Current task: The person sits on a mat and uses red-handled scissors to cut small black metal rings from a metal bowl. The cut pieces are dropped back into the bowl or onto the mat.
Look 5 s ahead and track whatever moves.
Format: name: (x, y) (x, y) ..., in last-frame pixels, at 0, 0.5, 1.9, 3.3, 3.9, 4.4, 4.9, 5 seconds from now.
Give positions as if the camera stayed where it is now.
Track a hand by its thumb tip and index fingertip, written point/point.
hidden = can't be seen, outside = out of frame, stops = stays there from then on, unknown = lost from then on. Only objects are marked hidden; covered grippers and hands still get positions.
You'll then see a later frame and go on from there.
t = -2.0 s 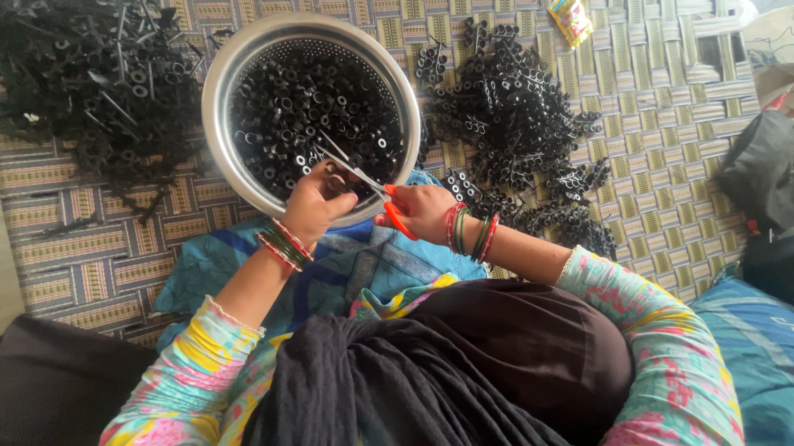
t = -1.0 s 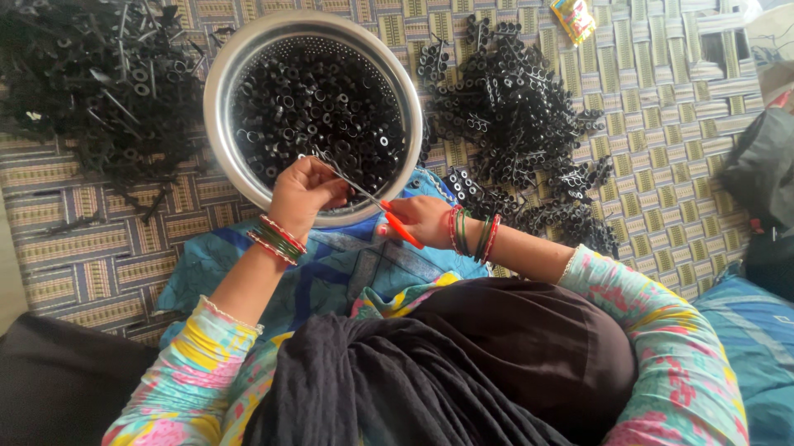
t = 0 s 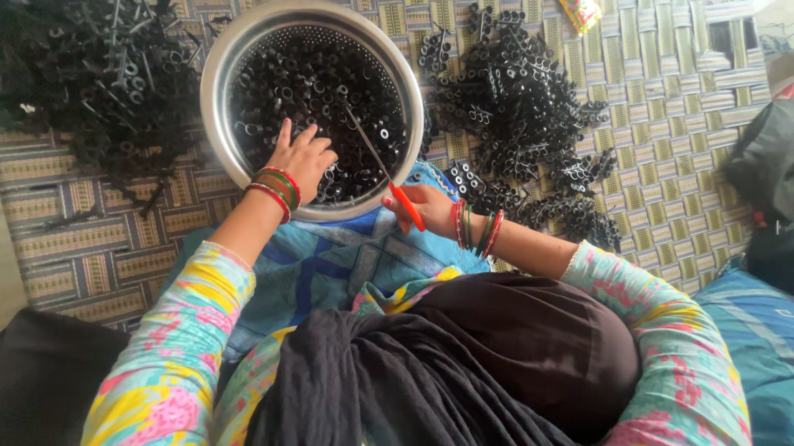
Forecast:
red-handled scissors: (387, 176) (385, 176) (376, 181) (376, 192) (375, 190) (377, 189) (391, 174) (390, 174)
black sprig of rings: (315, 158) (313, 158) (326, 155) (323, 159) (335, 177) (346, 186) hidden hidden
left hand: (332, 158)/(351, 147) (312, 156)/(326, 148) (360, 153)/(352, 137) (347, 150)/(339, 143) (370, 175)/(363, 161) (375, 186)/(369, 170) (283, 112)/(289, 116) (339, 149)/(303, 136)
right hand: (381, 196)/(392, 218) (377, 195)/(388, 216) (381, 206)/(407, 212) (376, 220)/(384, 204) (377, 215)/(391, 228) (375, 207)/(393, 232) (383, 186)/(402, 217) (382, 187)/(400, 217)

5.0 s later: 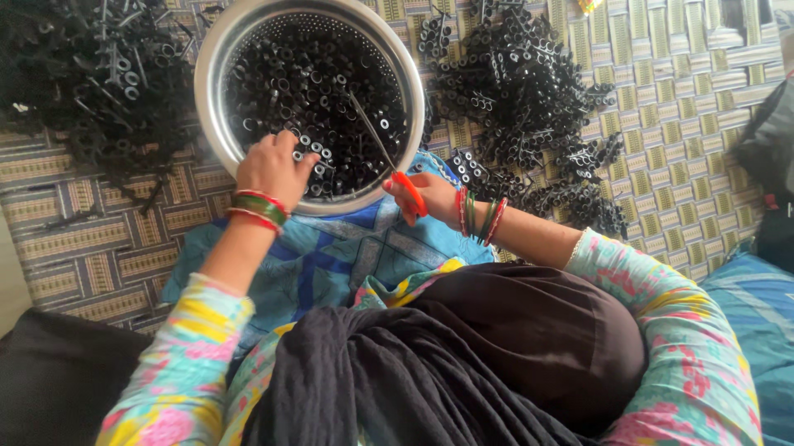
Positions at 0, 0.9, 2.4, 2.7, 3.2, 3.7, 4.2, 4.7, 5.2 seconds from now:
red-handled scissors: (391, 165) (388, 160) (380, 178) (385, 178) (383, 184) (381, 190) (381, 188) (384, 185) (391, 174)
black sprig of rings: (311, 154) (314, 125) (346, 175) (338, 175) (333, 158) (332, 169) (342, 181) (350, 189) hidden
left hand: (338, 141)/(302, 128) (333, 109)/(328, 99) (377, 182)/(374, 158) (365, 176)/(370, 163) (353, 150)/(345, 143) (362, 164)/(353, 157) (369, 167)/(360, 159) (374, 180)/(366, 169) (298, 119)/(284, 117)
right hand: (383, 179)/(402, 208) (381, 192)/(399, 191) (383, 212)/(405, 201) (386, 207)/(414, 218) (382, 216)/(400, 208) (383, 224)/(398, 216) (382, 214)/(401, 224) (384, 213)/(404, 225) (388, 197)/(409, 221)

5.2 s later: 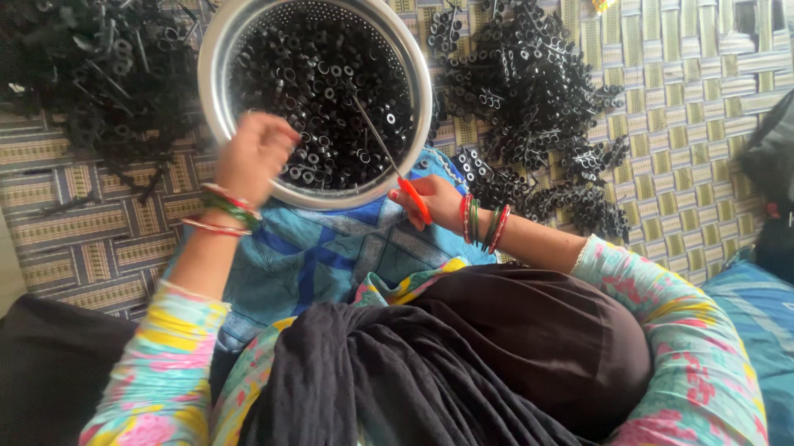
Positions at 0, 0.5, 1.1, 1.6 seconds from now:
red-handled scissors: (395, 170) (396, 168) (387, 164) (364, 177)
black sprig of rings: (306, 167) (307, 150) (308, 125) (332, 152)
left hand: (303, 110)/(288, 108) (349, 163)/(353, 151) (319, 120)/(313, 112) (352, 155)/(347, 129)
right hand: (391, 193)/(411, 217) (391, 193)/(412, 216) (379, 194)/(388, 195) (362, 211)/(377, 193)

